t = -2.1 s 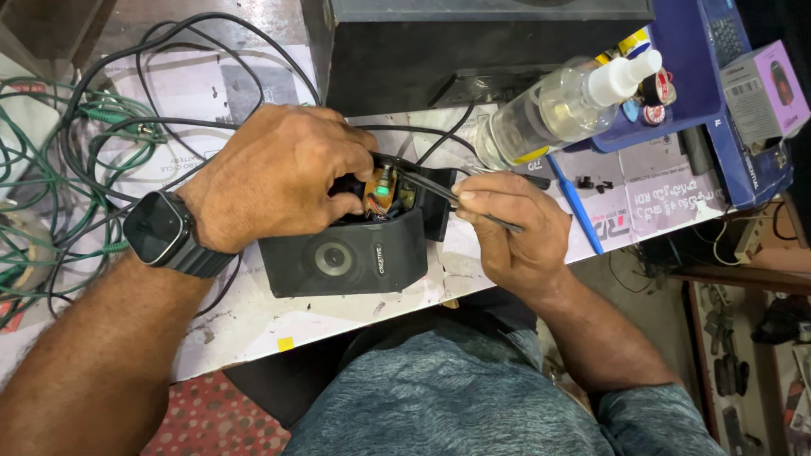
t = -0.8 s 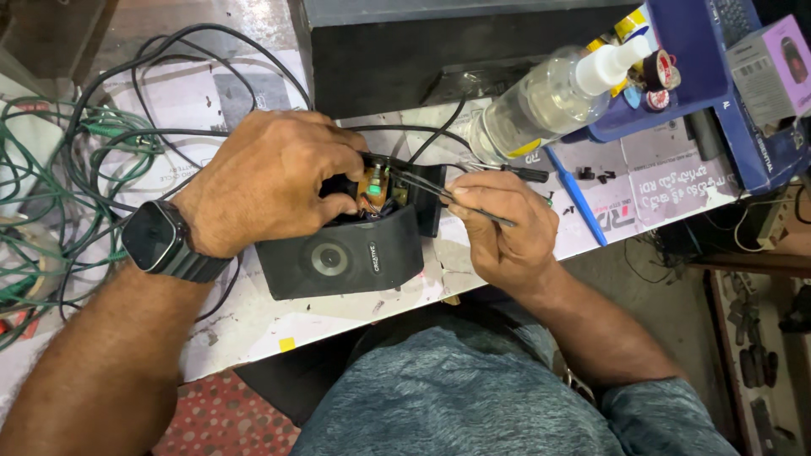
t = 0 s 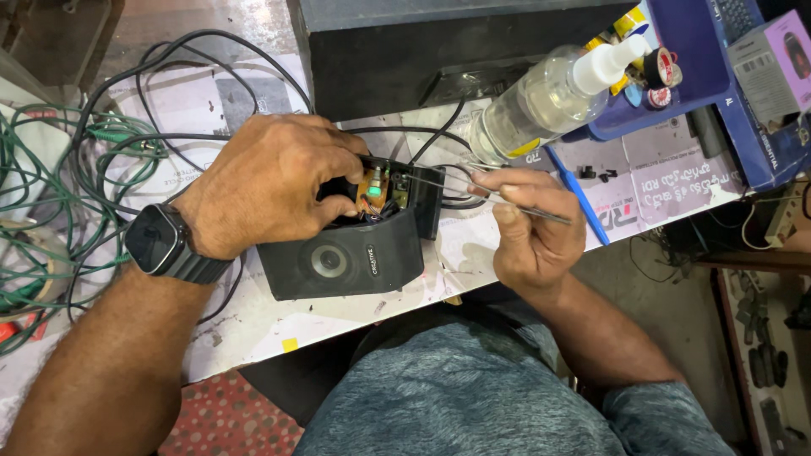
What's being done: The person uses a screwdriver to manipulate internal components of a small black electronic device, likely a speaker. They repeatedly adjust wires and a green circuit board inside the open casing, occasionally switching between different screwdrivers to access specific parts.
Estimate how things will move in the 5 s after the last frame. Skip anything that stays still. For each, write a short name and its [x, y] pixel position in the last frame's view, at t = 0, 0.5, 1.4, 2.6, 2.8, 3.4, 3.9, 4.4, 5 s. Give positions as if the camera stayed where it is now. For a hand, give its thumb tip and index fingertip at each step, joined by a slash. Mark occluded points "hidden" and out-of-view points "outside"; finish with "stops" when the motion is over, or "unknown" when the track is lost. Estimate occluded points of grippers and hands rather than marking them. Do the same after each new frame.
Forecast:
small black speaker with open casing: [350, 239] [348, 239] [358, 225] [360, 203] [363, 198] [365, 249] [352, 235] [341, 246] [348, 258]
metal tweezers: [488, 198] [498, 215] [539, 207] [473, 255] [474, 243] [584, 223] [581, 227] [577, 231] [491, 217]
left hand: [344, 207]/[352, 183] [347, 210]/[354, 182] [348, 200]/[342, 182] [357, 219]/[350, 198] [357, 218]/[350, 199] [358, 213]/[361, 197] [352, 210]/[351, 180] [337, 221]/[343, 199] [334, 225]/[342, 198]
right hand: [503, 204]/[517, 189] [523, 227]/[526, 209] [554, 225]/[550, 194] [471, 272]/[477, 251] [465, 261]/[468, 241] [541, 238]/[535, 237] [714, 426]/[663, 427] [634, 223]/[530, 233] [471, 229]/[481, 203]

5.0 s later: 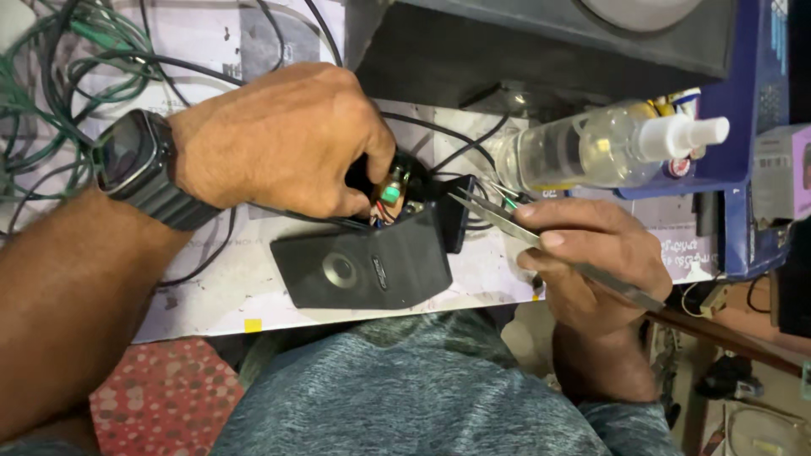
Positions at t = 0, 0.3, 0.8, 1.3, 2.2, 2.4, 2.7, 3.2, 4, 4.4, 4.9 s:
small black speaker with open casing: [367, 244] [368, 243] [375, 234] [382, 236] [388, 243] [381, 247] [374, 249] [380, 252] [385, 249] [374, 247] [368, 247]
metal tweezers: [551, 250] [509, 228] [468, 203] [469, 206] [471, 231] [466, 234] [466, 226] [490, 237] [489, 238] [478, 228] [460, 231]
left hand: [360, 203]/[376, 175] [360, 200]/[377, 176] [362, 207]/[360, 180] [368, 204]/[369, 182] [369, 212]/[372, 186] [369, 218]/[372, 186] [368, 219]/[376, 189] [374, 225]/[369, 191] [379, 225]/[369, 188] [368, 221]/[365, 187] [366, 220]/[362, 190]
right hand: [521, 253]/[549, 233] [491, 227]/[501, 219] [477, 239]/[477, 215] [477, 252]/[476, 215] [472, 258]/[461, 231] [468, 260]/[458, 234] [473, 246]/[472, 228] [485, 242]/[487, 224] [488, 253]/[482, 236] [476, 253]/[474, 233] [467, 257]/[459, 233]

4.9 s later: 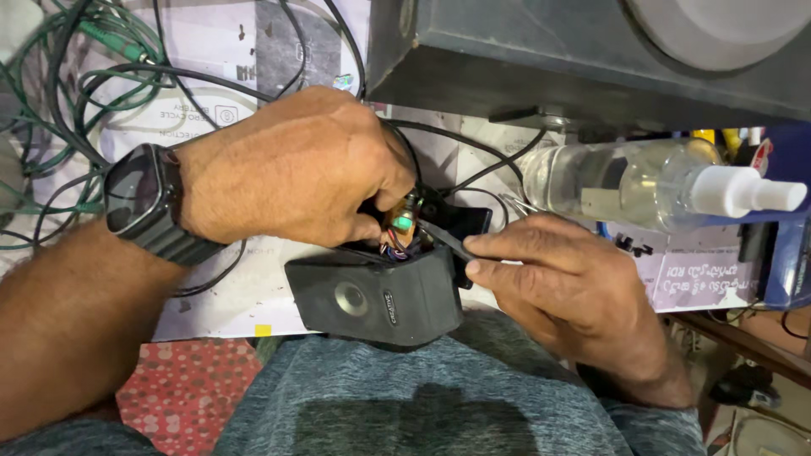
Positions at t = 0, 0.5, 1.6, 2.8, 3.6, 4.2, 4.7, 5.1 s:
metal tweezers: [479, 263] [468, 253] [465, 259] [466, 256] [481, 257] [472, 258] [467, 257] [537, 265]
left hand: [381, 242]/[378, 211] [375, 240]/[384, 209] [373, 236]/[383, 208] [384, 233]/[383, 210] [385, 229]/[380, 211] [384, 235]/[380, 211] [381, 234]/[386, 209] [375, 226]/[385, 202]
right hand: [484, 289]/[478, 268] [473, 296]/[470, 268] [467, 288]/[468, 265] [474, 287]/[471, 268] [489, 289]/[490, 266] [479, 283]/[486, 267] [489, 293]/[494, 276] [529, 278]/[544, 272]

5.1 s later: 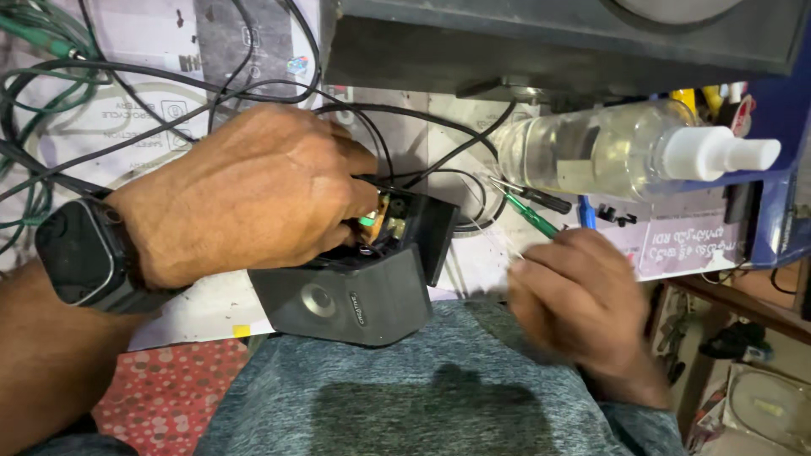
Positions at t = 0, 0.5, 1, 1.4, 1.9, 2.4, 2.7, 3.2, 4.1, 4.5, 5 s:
small black speaker with open casing: [352, 271] [346, 286] [334, 289] [331, 287] [326, 288] [320, 287] [320, 286] [323, 283] [317, 281] stops
metal tweezers: [517, 258] [442, 288] stops
left hand: [343, 229]/[353, 203] [343, 231]/[339, 221] [346, 234]/[340, 213] [336, 236]/[328, 178] [332, 245]/[301, 201] [330, 246]/[303, 205] [334, 246]/[303, 205] [332, 238]/[298, 198] [329, 242]/[299, 196] [325, 243]/[296, 204] [321, 217]/[307, 190]
right hand: [509, 273]/[523, 267] [448, 260]/[468, 202] [396, 234]/[418, 203] [394, 233]/[405, 199] [392, 232]/[400, 199] [386, 229]/[395, 199] [384, 234]/[397, 203] [400, 233]/[404, 187] [387, 219]/[397, 193] stops

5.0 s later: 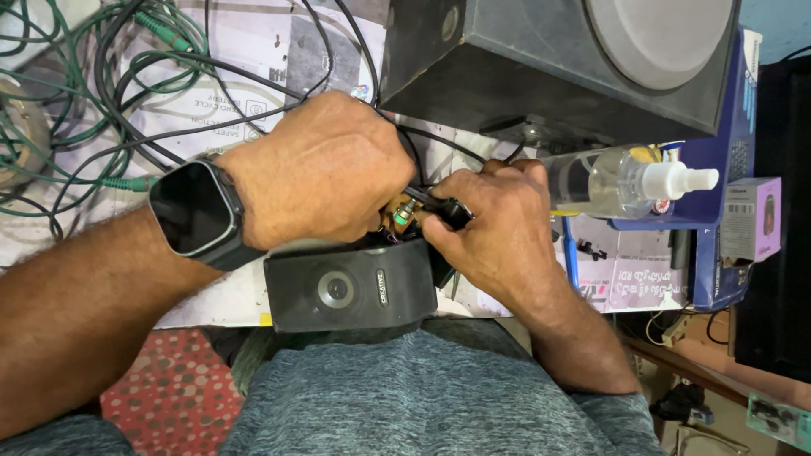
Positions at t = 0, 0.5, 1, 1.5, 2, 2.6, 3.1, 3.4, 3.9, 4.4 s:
left hand: [377, 209]/[368, 184] [375, 200]/[363, 177] [372, 178]/[364, 171] [382, 177]/[368, 171] [376, 182]/[363, 179] [378, 181]/[364, 178] [377, 184]/[364, 182] [379, 186]/[362, 179] [383, 183]/[365, 172] [379, 181]/[369, 168]
right hand: [426, 222]/[440, 201] [427, 221]/[443, 199] [424, 211]/[442, 191] [422, 209]/[442, 187] [422, 208]/[441, 188] [419, 207]/[441, 186] [419, 205]/[442, 183] [421, 204]/[443, 185] [424, 202]/[440, 187] [423, 206]/[440, 191]

